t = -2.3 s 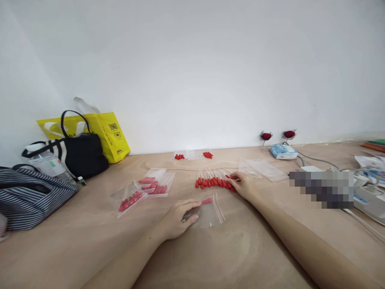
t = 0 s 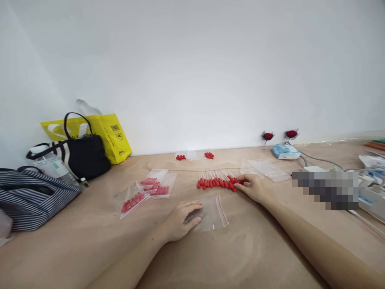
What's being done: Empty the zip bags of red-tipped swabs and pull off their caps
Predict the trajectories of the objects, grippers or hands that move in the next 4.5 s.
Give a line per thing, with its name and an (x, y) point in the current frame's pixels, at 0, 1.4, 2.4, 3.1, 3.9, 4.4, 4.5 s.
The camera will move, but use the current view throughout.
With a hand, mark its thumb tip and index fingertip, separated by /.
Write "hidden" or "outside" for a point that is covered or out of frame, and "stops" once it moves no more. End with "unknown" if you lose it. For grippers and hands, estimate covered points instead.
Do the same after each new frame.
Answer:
clear zip bag: (132, 199) (132, 199) (132, 199) (132, 199) (128, 204) (174, 221) (182, 217)
left hand: (199, 219)/(204, 209) (200, 219)/(205, 210) (201, 218)/(206, 208) (199, 214)/(202, 206) (130, 215)/(137, 211) (189, 212)/(184, 219) (196, 211)/(192, 217)
right hand: (236, 184)/(236, 183) (235, 178)/(233, 181) (215, 203)/(222, 207) unknown

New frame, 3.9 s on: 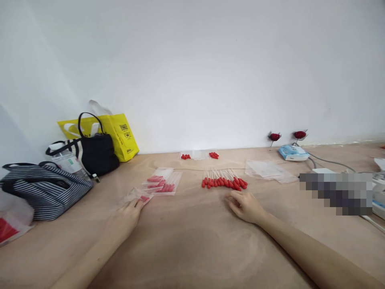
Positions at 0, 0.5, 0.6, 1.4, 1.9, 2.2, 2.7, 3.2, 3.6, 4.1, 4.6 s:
clear zip bag: (136, 199) (180, 216) (188, 213) (184, 211) (185, 210) (186, 208) (195, 206) stops
bunch of red-tipped swabs: hidden hidden hidden hidden hidden hidden hidden (201, 206) (203, 206) (219, 200) (240, 174)
left hand: (138, 209)/(144, 206) (193, 209)/(189, 215) (201, 209)/(196, 214) (205, 206)/(201, 214) (205, 205)/(204, 213) (202, 205)/(202, 212) (196, 205)/(198, 200) (196, 210)/(199, 199) (194, 210)/(198, 200) stops
right hand: (231, 202)/(226, 200) (223, 202)/(224, 206) (216, 201)/(220, 210) (207, 201)/(209, 210) (209, 203)/(210, 208) (210, 202)/(210, 206) (213, 206)/(211, 204) (205, 216)/(205, 206) (206, 213)/(204, 207) (228, 206)/(226, 194) (245, 179)/(245, 175)

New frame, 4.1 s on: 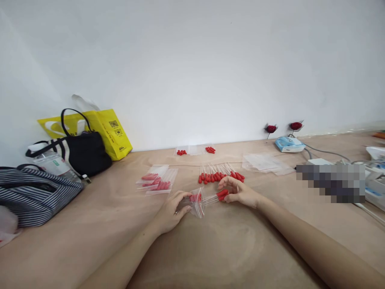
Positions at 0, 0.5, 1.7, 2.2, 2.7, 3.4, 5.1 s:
clear zip bag: (189, 204) (190, 204) (190, 205) (192, 203) (193, 204) (194, 207) (192, 213)
bunch of red-tipped swabs: (216, 197) (237, 169) (217, 175) hidden hidden hidden hidden
bunch of red-tipped swabs: (193, 198) (194, 199) (194, 199) (194, 199) (198, 199) (227, 178) (194, 177)
left hand: (189, 206)/(193, 196) (189, 206)/(193, 196) (190, 207)/(194, 197) (189, 208)/(190, 192) (191, 211)/(194, 197) (192, 216)/(194, 200) (198, 168)/(196, 171)
right hand: (224, 202)/(223, 190) (241, 175)/(241, 170) (220, 177)/(213, 172) (215, 196)/(214, 196) (200, 206)/(201, 201) (233, 179)/(237, 177) (212, 202)/(215, 204)

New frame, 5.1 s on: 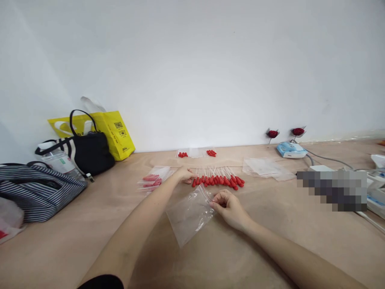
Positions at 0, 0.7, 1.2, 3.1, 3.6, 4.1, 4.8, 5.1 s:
clear zip bag: (191, 214) (194, 223) (167, 229) hidden (118, 201) stops
clear zip bag: (152, 184) (152, 184) (152, 184) (153, 179) (182, 215) (192, 220) (193, 214) (194, 216)
left hand: (199, 171)/(197, 173) (191, 196)/(189, 192) (169, 256)/(177, 225) (151, 170)/(156, 169) (193, 204)/(188, 213) (207, 211)/(202, 216) (214, 208)/(209, 213) (212, 206)/(211, 212)
right hand: (211, 204)/(214, 207) (214, 198)/(219, 196) (218, 209)/(216, 208) (222, 209)/(221, 211) (222, 208)/(221, 209) (213, 208)/(215, 212) (215, 205)/(215, 210) (208, 216)/(214, 215)

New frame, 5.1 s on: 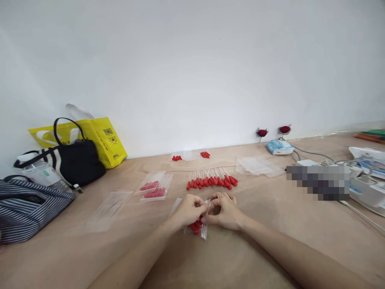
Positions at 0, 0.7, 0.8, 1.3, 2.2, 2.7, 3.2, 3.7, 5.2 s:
clear zip bag: (189, 219) (189, 218) (188, 218) (190, 217) (197, 218) (196, 217) (197, 216) (200, 215) (197, 221)
bunch of red-tipped swabs: hidden hidden hidden hidden hidden (199, 209) (203, 208) (232, 175) (183, 181)
left hand: (207, 208)/(207, 214) (205, 206)/(204, 215) (204, 206)/(203, 215) (204, 203)/(203, 213) (191, 226)/(196, 206) (191, 220)/(193, 208) (192, 220)/(194, 209) (191, 212)/(193, 206) (189, 180)/(186, 179)
right hand: (204, 218)/(209, 216) (210, 207)/(209, 215) (208, 207)/(208, 215) (207, 207)/(210, 213) (214, 212)/(213, 214) (206, 220)/(206, 209) (208, 212)/(211, 210) (239, 177)/(240, 173) (205, 174)/(205, 168)

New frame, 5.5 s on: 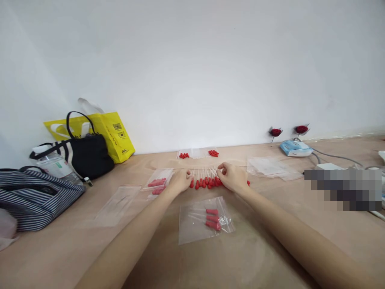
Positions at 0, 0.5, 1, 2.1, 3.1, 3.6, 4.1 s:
bunch of red-tipped swabs: (208, 215) (210, 214) (211, 216) (217, 213) (248, 195) (214, 197) (191, 178)
left hand: (194, 179)/(193, 180) (202, 231)/(206, 212) (202, 228)/(207, 211) (202, 225)/(205, 208) (199, 215)/(203, 209) (218, 194)/(218, 198) (197, 171)/(195, 172)
right hand: (220, 173)/(220, 171) (226, 213)/(224, 213) (219, 233)/(212, 218) (228, 220)/(216, 215) (258, 200)/(252, 200) (218, 212)/(214, 204) (231, 207)/(229, 205)

